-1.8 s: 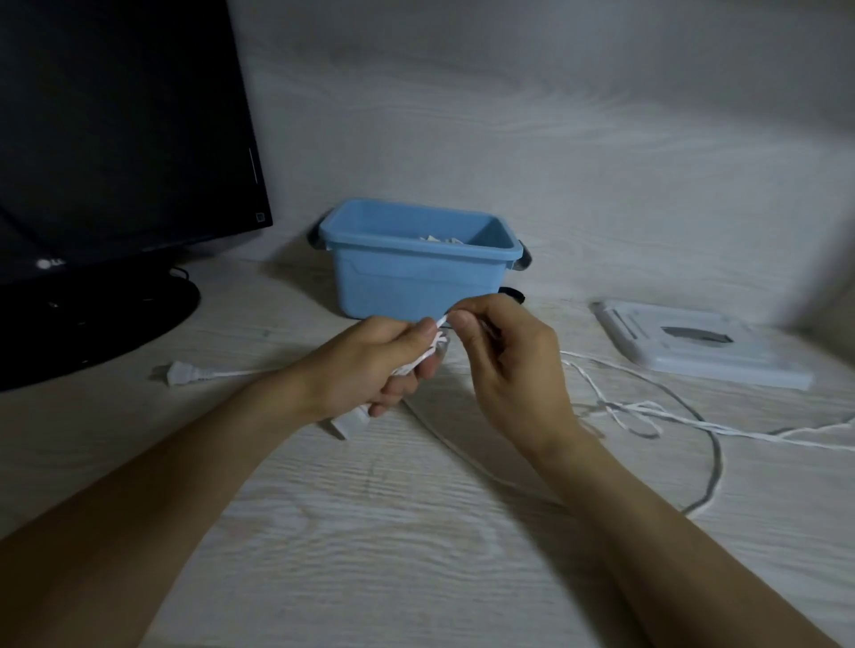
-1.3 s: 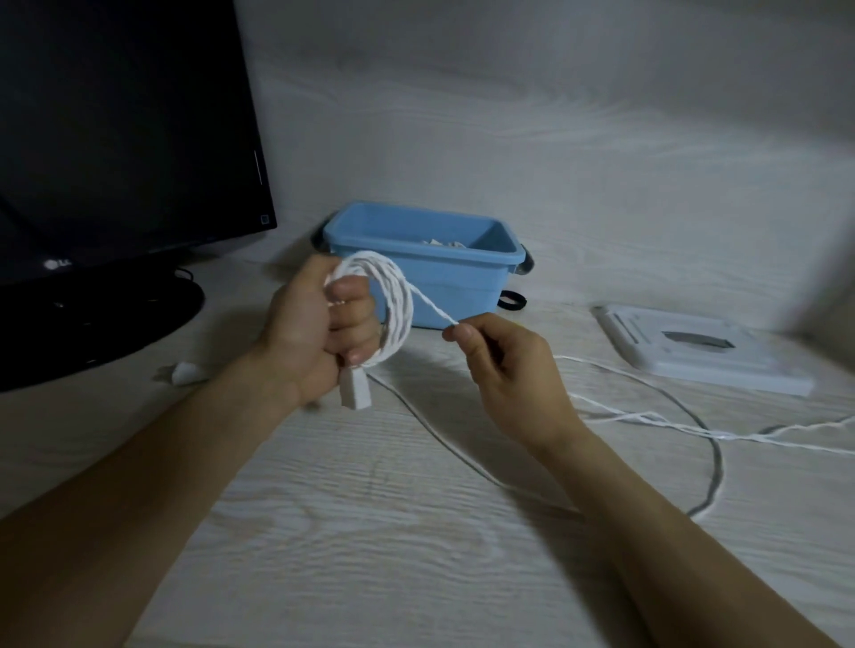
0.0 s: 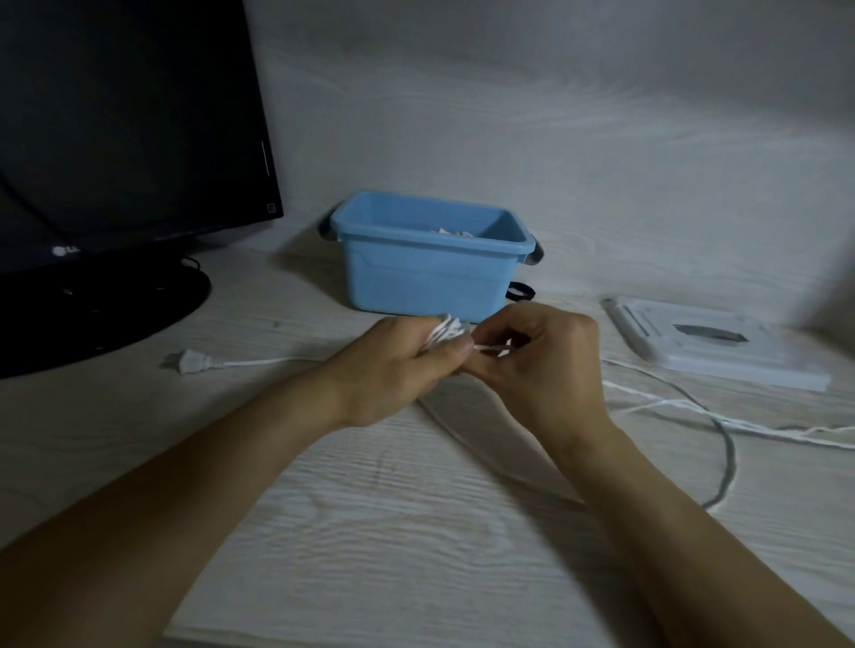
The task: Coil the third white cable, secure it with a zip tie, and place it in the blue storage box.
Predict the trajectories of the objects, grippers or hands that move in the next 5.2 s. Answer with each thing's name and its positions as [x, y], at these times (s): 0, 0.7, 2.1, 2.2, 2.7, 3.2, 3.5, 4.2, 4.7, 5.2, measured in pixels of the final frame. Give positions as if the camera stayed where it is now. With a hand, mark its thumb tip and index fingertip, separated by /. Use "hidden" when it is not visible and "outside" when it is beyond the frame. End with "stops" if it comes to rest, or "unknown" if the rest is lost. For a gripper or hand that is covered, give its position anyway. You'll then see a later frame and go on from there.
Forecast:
white extension cable: [446, 334] [428, 396] [415, 293] [432, 303] [421, 348] [321, 268] [370, 303] [422, 360] [413, 340] [366, 286]
left hand: [475, 329]/[447, 370] [462, 339]/[396, 373] [457, 317]/[441, 301] [464, 327]/[452, 327] [461, 362]/[408, 370] [347, 255]/[324, 287] [401, 292]/[349, 332] [434, 305]/[418, 381] [413, 273]/[386, 325] [318, 238]/[340, 268]
right hand: [441, 347]/[474, 344] [451, 355]/[467, 351] [432, 365]/[417, 375] [443, 362]/[432, 374] [467, 381]/[491, 369] [532, 343]/[552, 357] [474, 342]/[522, 262] [440, 330]/[447, 336] [481, 314]/[477, 337] [448, 355]/[436, 346]

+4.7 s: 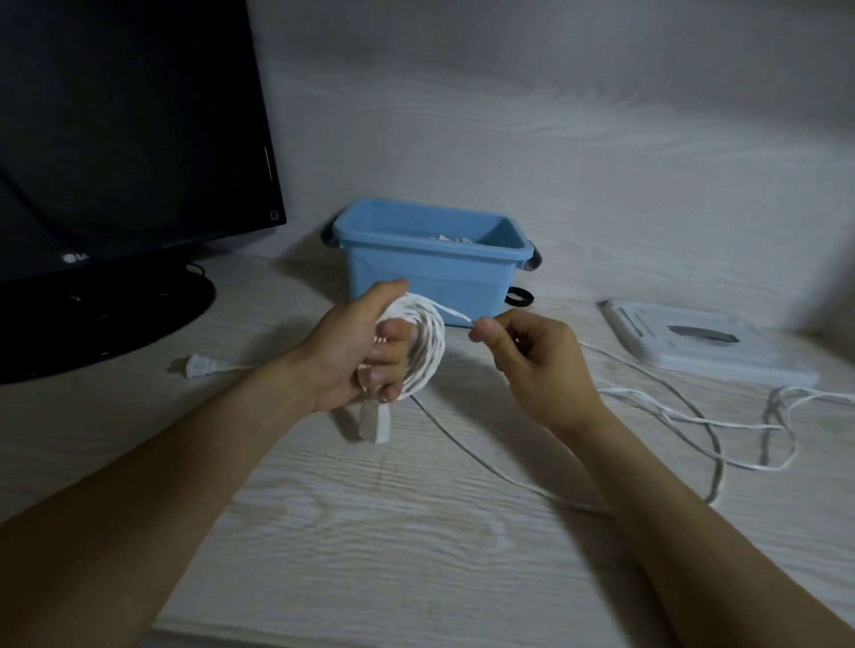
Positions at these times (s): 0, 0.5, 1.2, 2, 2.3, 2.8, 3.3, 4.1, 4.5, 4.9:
white extension cable: [414, 345] [368, 292] [361, 271] [367, 298] [319, 276] [385, 315] [407, 325] [413, 318] [361, 300] [416, 302]
left hand: [414, 279]/[388, 330] [322, 245]/[343, 275] [384, 275]/[391, 282] [398, 284]/[353, 330] [337, 253]/[319, 302] [414, 305]/[364, 339] [445, 312]/[394, 355] [391, 254]/[369, 305] [374, 267]/[363, 265] [440, 325]/[433, 312]
right hand: [480, 318]/[477, 341] [448, 359]/[436, 350] [423, 386]/[395, 365] [527, 331]/[548, 340] [568, 346]/[591, 325] [438, 342]/[436, 336] [453, 323]/[462, 333] [489, 307]/[473, 331] [419, 388]/[404, 384] [422, 360]/[451, 373]

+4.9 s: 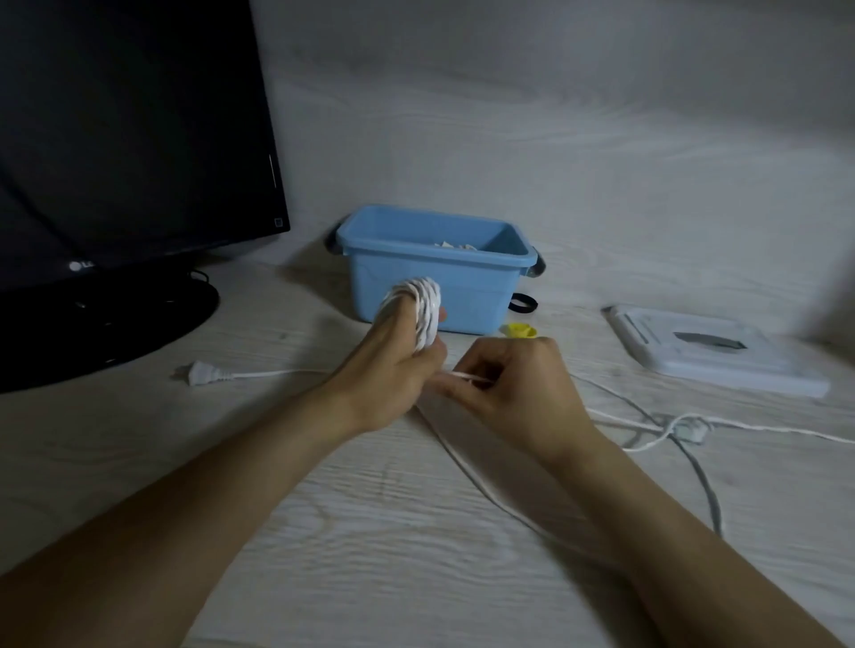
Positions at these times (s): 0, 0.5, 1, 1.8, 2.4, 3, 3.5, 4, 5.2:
white extension cable: [419, 310] [430, 350] [352, 286] [424, 333] [409, 314] [362, 305] [447, 362] [428, 402] [452, 388]
left hand: [444, 333]/[437, 319] [458, 364]/[425, 361] [371, 269]/[358, 312] [461, 324]/[430, 370] [370, 249]/[353, 303] [378, 287]/[364, 274] [433, 283]/[453, 378] [453, 329]/[472, 375] [470, 375]/[470, 331]
right hand: [426, 369]/[455, 381] [501, 367]/[527, 377] [572, 370]/[594, 367] [458, 331]/[501, 297] [482, 324]/[469, 327] [429, 389]/[413, 363] [406, 367]/[431, 312] [431, 349]/[433, 353] [474, 312]/[453, 347]

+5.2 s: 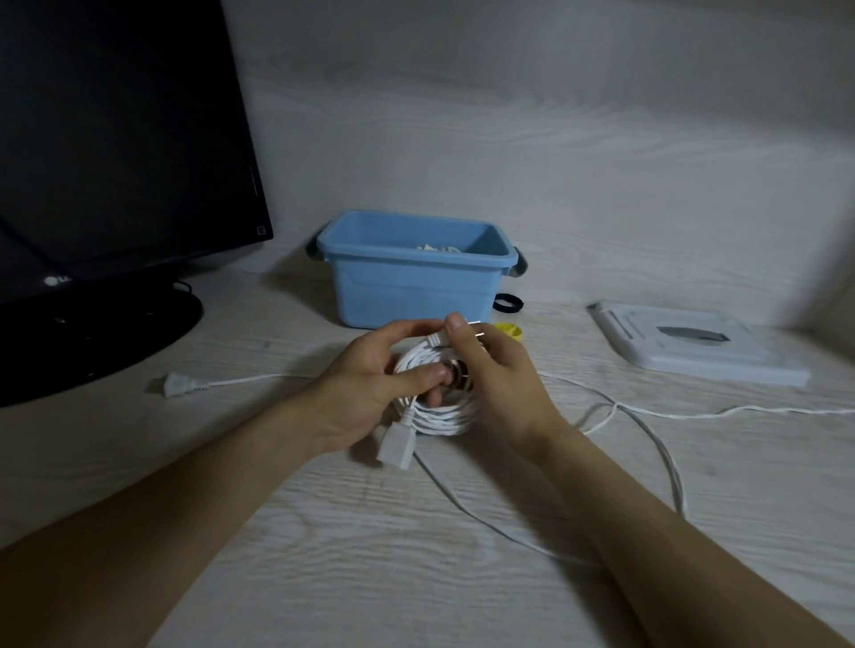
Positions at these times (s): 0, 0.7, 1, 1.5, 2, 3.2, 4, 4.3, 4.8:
white extension cable: [434, 390] [451, 382] [450, 373] [447, 386] [427, 358] [414, 353] [400, 340] [406, 339] [402, 328]
black strap tie: [508, 303] [508, 303] [508, 303] [508, 303] [508, 303] [474, 285] [533, 331] [544, 340] [564, 355]
yellow strap tie: [508, 331] [508, 331] [508, 331] [508, 331] [508, 331] [508, 331] [508, 331] [508, 331] [477, 321]
left hand: [450, 376]/[450, 333] [450, 378]/[463, 374] [448, 374]/[464, 367] [440, 337]/[447, 371] [411, 310]/[413, 340] [394, 310]/[414, 350] [401, 305]/[393, 352] [403, 312]/[398, 358] [408, 310]/[401, 353]
right hand: [452, 314]/[435, 349] [454, 309]/[436, 351] [457, 300]/[450, 323] [452, 308]/[438, 336] [536, 333]/[533, 319] [483, 295]/[487, 311] [544, 337]/[531, 328] [555, 344]/[579, 340] [493, 331]/[502, 335]

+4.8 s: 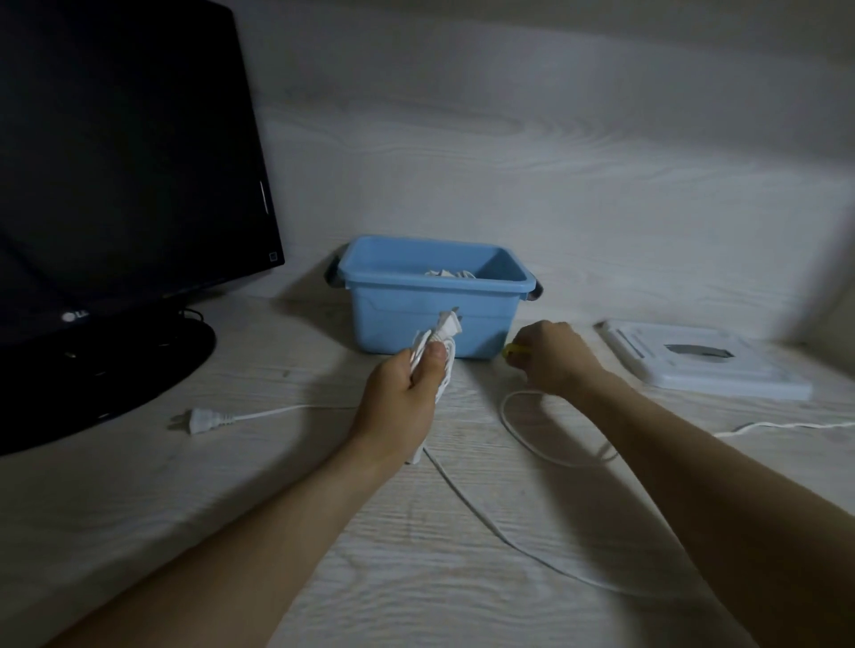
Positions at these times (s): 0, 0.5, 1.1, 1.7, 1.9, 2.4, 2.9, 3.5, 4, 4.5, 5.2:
white extension cable: [434, 358] [443, 361] [445, 367] [434, 391] [440, 390] [425, 383] [457, 366] [461, 377] [469, 388] [458, 397] [468, 440]
black strap tie: [592, 381] [615, 397] stops
yellow strap tie: [513, 351] [493, 380] [498, 389] [488, 405] [503, 402] [488, 398] [526, 379] [510, 384] [516, 375] [498, 373] [502, 375]
left hand: [439, 340]/[434, 384] [479, 365]/[471, 384] [459, 353]/[454, 393] [414, 320]/[456, 360] [424, 346]/[463, 378] [380, 317]/[417, 350] [461, 348]/[481, 366] [465, 354]/[487, 357] [490, 382]/[494, 374] [467, 358]/[462, 401] [475, 359]/[491, 391]
right hand: [512, 354]/[520, 357] [458, 380]/[454, 365] [478, 404]/[467, 383] [452, 415]/[458, 404] [459, 402]/[462, 384] [458, 400]/[473, 392] [477, 384]/[508, 383] [478, 384]/[479, 366] [485, 399]/[483, 380] [470, 384]/[456, 379] [460, 392]/[468, 383]

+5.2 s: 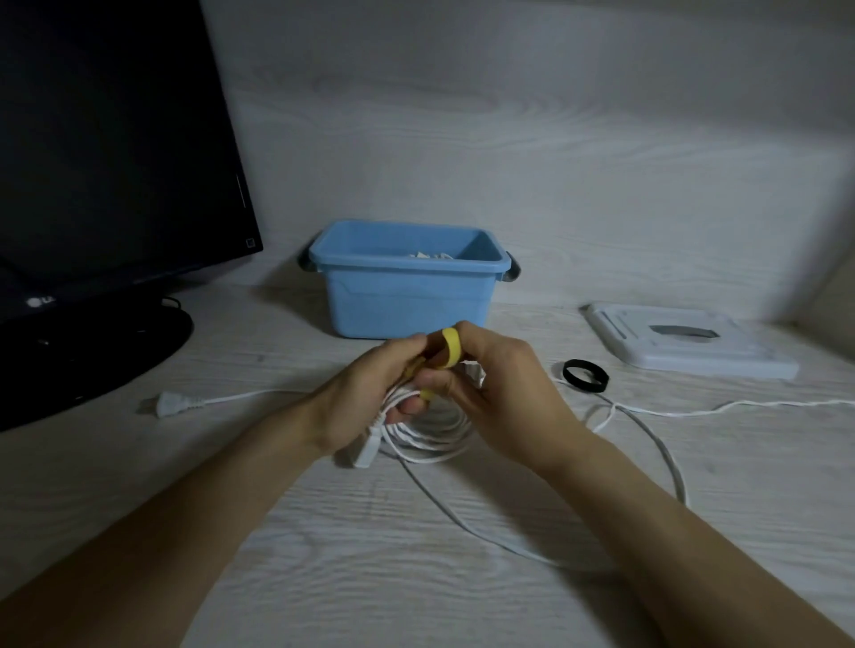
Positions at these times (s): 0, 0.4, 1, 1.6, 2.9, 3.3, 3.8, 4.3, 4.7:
white extension cable: [427, 417] [437, 413] [423, 404] [429, 417] [452, 416] [415, 390] [421, 402] [429, 414] [439, 422]
yellow strap tie: [450, 347] [465, 346] [453, 372] [444, 379] [462, 379] [410, 347] hidden hidden hidden
left hand: [435, 336]/[451, 368] [429, 382]/[454, 383] [431, 374]/[410, 361] [437, 388]/[430, 381] [437, 387]/[453, 369] [412, 348]/[408, 340] [429, 364]/[428, 352] [426, 371]/[447, 374] [456, 388]/[455, 385]
right hand: [420, 369]/[430, 361] [432, 369]/[440, 359] [446, 357]/[425, 353] [446, 345]/[436, 356] [460, 372]/[456, 383] [424, 390]/[427, 371] [429, 370]/[432, 369] [437, 365]/[440, 362] [436, 366]/[438, 365]

